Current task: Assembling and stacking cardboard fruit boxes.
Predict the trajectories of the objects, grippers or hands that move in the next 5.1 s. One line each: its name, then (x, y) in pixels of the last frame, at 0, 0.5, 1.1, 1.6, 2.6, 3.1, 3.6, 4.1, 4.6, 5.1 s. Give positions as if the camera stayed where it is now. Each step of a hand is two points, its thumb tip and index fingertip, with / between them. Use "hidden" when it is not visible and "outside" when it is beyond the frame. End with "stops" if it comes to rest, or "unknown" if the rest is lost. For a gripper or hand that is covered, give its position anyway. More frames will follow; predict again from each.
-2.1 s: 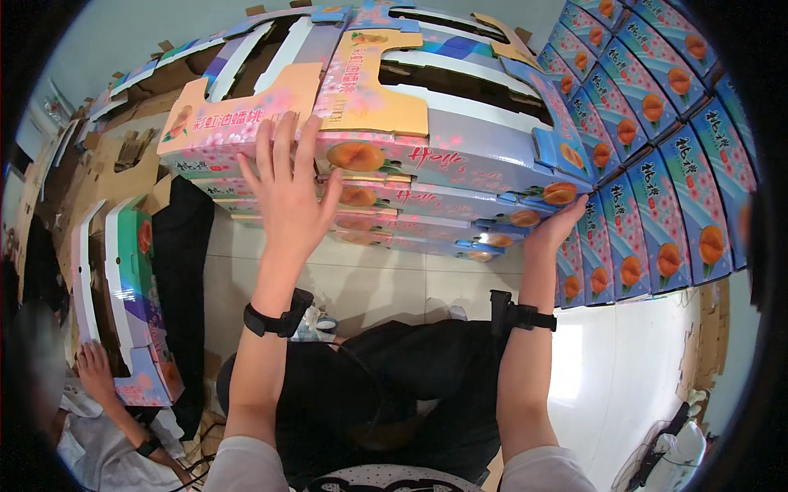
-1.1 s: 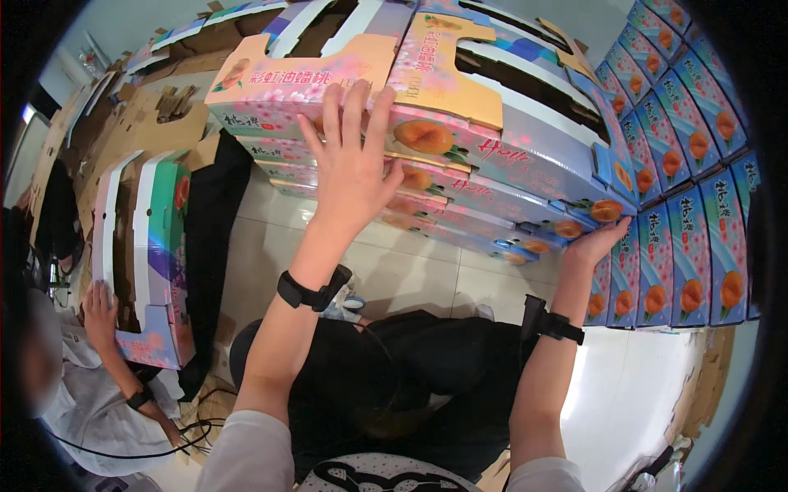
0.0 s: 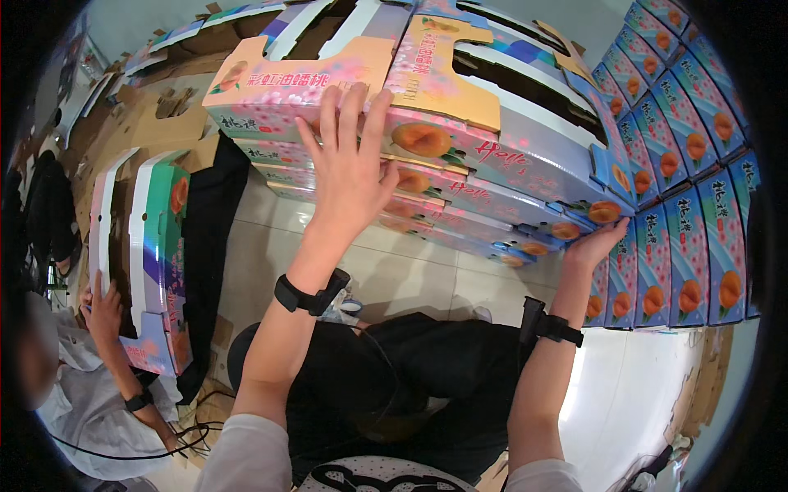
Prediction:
pink and blue peach box: (507, 117) (508, 119) (504, 117) (502, 117) (518, 126) (524, 128) (516, 116) (543, 86) (520, 123) (508, 121)
left hand: (389, 162)/(386, 94) (388, 163)/(386, 94) (242, 113)/(200, 108) (216, 120)/(212, 117) (442, 164)/(441, 89) (480, 181)/(537, 129) (484, 170)/(542, 123) (508, 152)/(565, 92) (490, 170)/(531, 117) (336, 76)/(326, 47)
right hand: (627, 216)/(615, 200) (627, 217)/(613, 200) (643, 219)/(630, 201) (625, 194)/(612, 193) (617, 198)/(612, 190) (616, 196)/(613, 189) (623, 221)/(610, 198) (624, 229)/(611, 202) (622, 203)/(612, 187) (611, 194)/(610, 185)

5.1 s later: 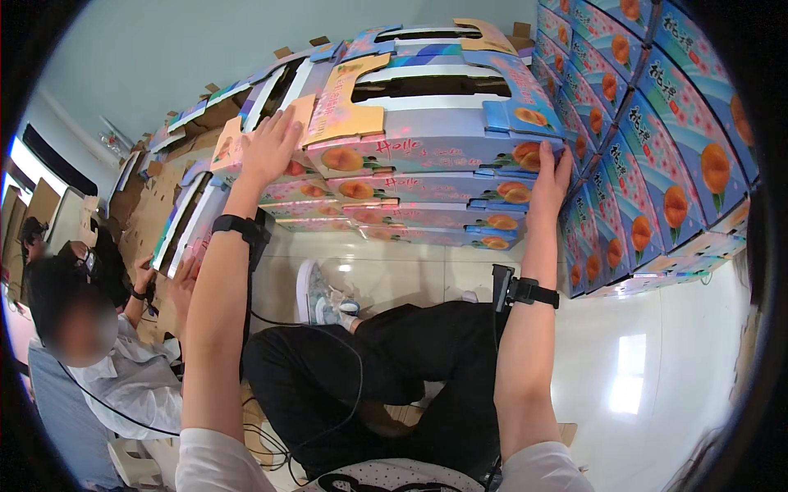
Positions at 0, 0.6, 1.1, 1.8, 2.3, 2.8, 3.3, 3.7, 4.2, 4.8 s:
left hand: (294, 129)/(287, 110) (309, 131)/(300, 109) (309, 131)/(300, 109) (304, 133)/(295, 112) (296, 137)/(281, 113) (352, 189)/(305, 130) (334, 177)/(296, 135) (324, 184)/(313, 188) (338, 225)/(333, 221) (312, 193)/(312, 207)
right hand: (547, 141)/(557, 136) (549, 143)/(569, 136) (549, 145)/(569, 140) (561, 152)/(558, 152) (569, 167)/(553, 168) (565, 161)/(554, 160) (564, 162)/(556, 162) (512, 155)/(515, 174) (468, 182)/(478, 190) (493, 172)/(496, 187)

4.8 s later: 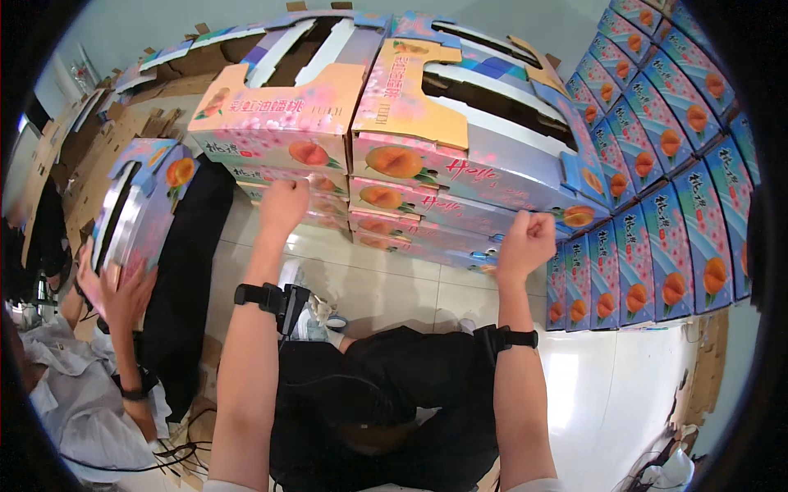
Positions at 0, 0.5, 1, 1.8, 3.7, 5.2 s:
left hand: (307, 181)/(299, 197) (303, 194)/(299, 207) (301, 200)/(296, 213) (335, 106)/(316, 77) (350, 137)/(352, 112) (356, 76)/(327, 60)
right hand: (525, 212)/(525, 227) (542, 210)/(541, 228) (528, 210)/(529, 227) (515, 210)/(517, 225) (580, 145)/(569, 145) outside

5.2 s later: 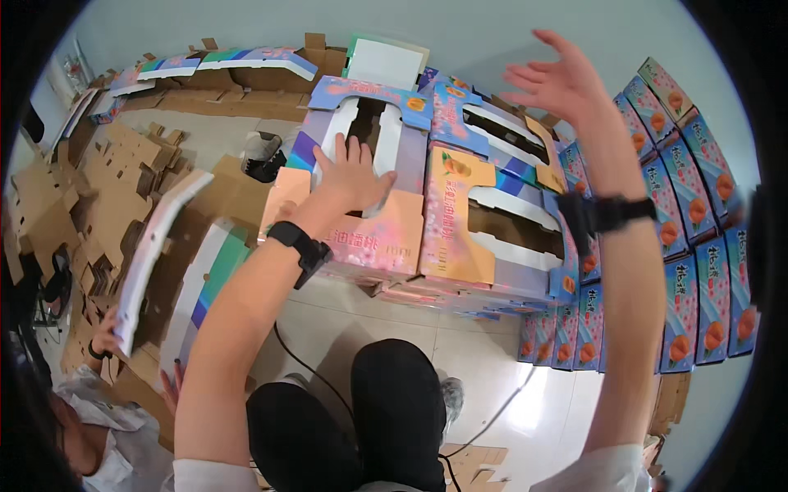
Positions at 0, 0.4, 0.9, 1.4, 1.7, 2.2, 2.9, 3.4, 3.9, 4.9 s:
pink and blue peach box: (387, 64) (387, 64) (387, 64) (375, 74) (372, 69) (367, 56) (558, 95) (492, 391) (504, 467) (535, 415)
left hand: (390, 176)/(359, 144) (385, 191)/(361, 166) (386, 200)/(359, 176) (386, 200)/(359, 177) (386, 202)/(360, 178) (383, 196)/(358, 170) (365, 166)/(336, 127) (412, 236)/(411, 155) (452, 313)/(528, 293) (371, 254)/(413, 234)
right hand: (533, 34)/(524, 65) (453, 55)/(436, 71) (429, 59)/(419, 66) (426, 58)/(419, 72) (413, 47)/(408, 65) (430, 29)/(420, 38) (678, 144)/(640, 101) (573, 305)/(598, 242) (491, 347)/(524, 272) (591, 267)/(632, 257)

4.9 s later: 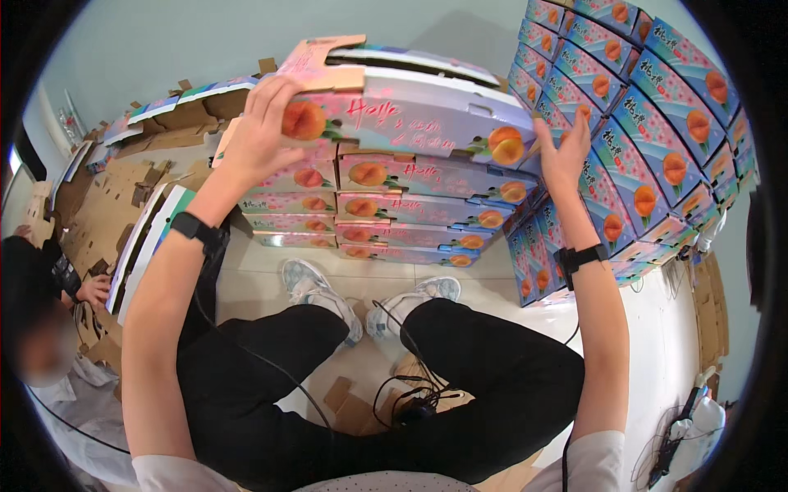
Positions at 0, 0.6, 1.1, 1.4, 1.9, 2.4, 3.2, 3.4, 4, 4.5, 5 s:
pink and blue peach box: (400, 105) (381, 121) (369, 122) (368, 126) (369, 122) (362, 124) (378, 122) stops
left hand: (293, 142)/(299, 86) (273, 159)/(270, 102) (313, 170)/(331, 104) (323, 159)/(337, 108) (340, 152)/(334, 109) (348, 151)/(330, 112) (362, 143)/(360, 102) (356, 147)/(357, 104) (355, 146)/(361, 103) (349, 150)/(337, 89) (347, 148)/(332, 87)
right hand: (530, 129)/(571, 109) (554, 174)/(551, 181) (506, 121)/(491, 110) (467, 152)/(476, 120) (494, 148)/(494, 127) (467, 136)/(477, 112) (510, 146)/(520, 141) (519, 155)/(527, 152) (496, 143)/(512, 126) (498, 143)/(510, 127) (488, 142)/(527, 112)

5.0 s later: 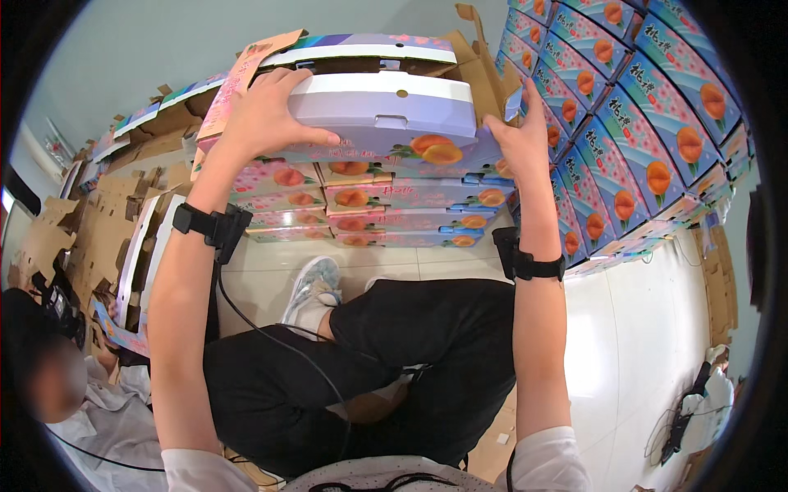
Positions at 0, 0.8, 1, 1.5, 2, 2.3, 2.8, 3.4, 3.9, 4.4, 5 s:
left hand: (325, 138)/(302, 74) (322, 136)/(297, 72) (323, 133)/(299, 69) (327, 139)/(295, 71) (342, 83)/(310, 74) (450, 83)/(400, 84) (459, 82)/(439, 82) (468, 73)/(453, 80) (474, 79)/(455, 84) (472, 66)/(455, 79) (471, 68)/(454, 76)
right hand: (482, 117)/(524, 81) (477, 111)/(508, 104) (479, 113)/(511, 107) (480, 109)/(530, 103) (476, 104)/(499, 97) (484, 105)/(491, 101) (472, 108)/(489, 103) (476, 105)/(495, 101) (477, 109)/(493, 101) (477, 104)/(498, 98) (475, 100)/(503, 98)

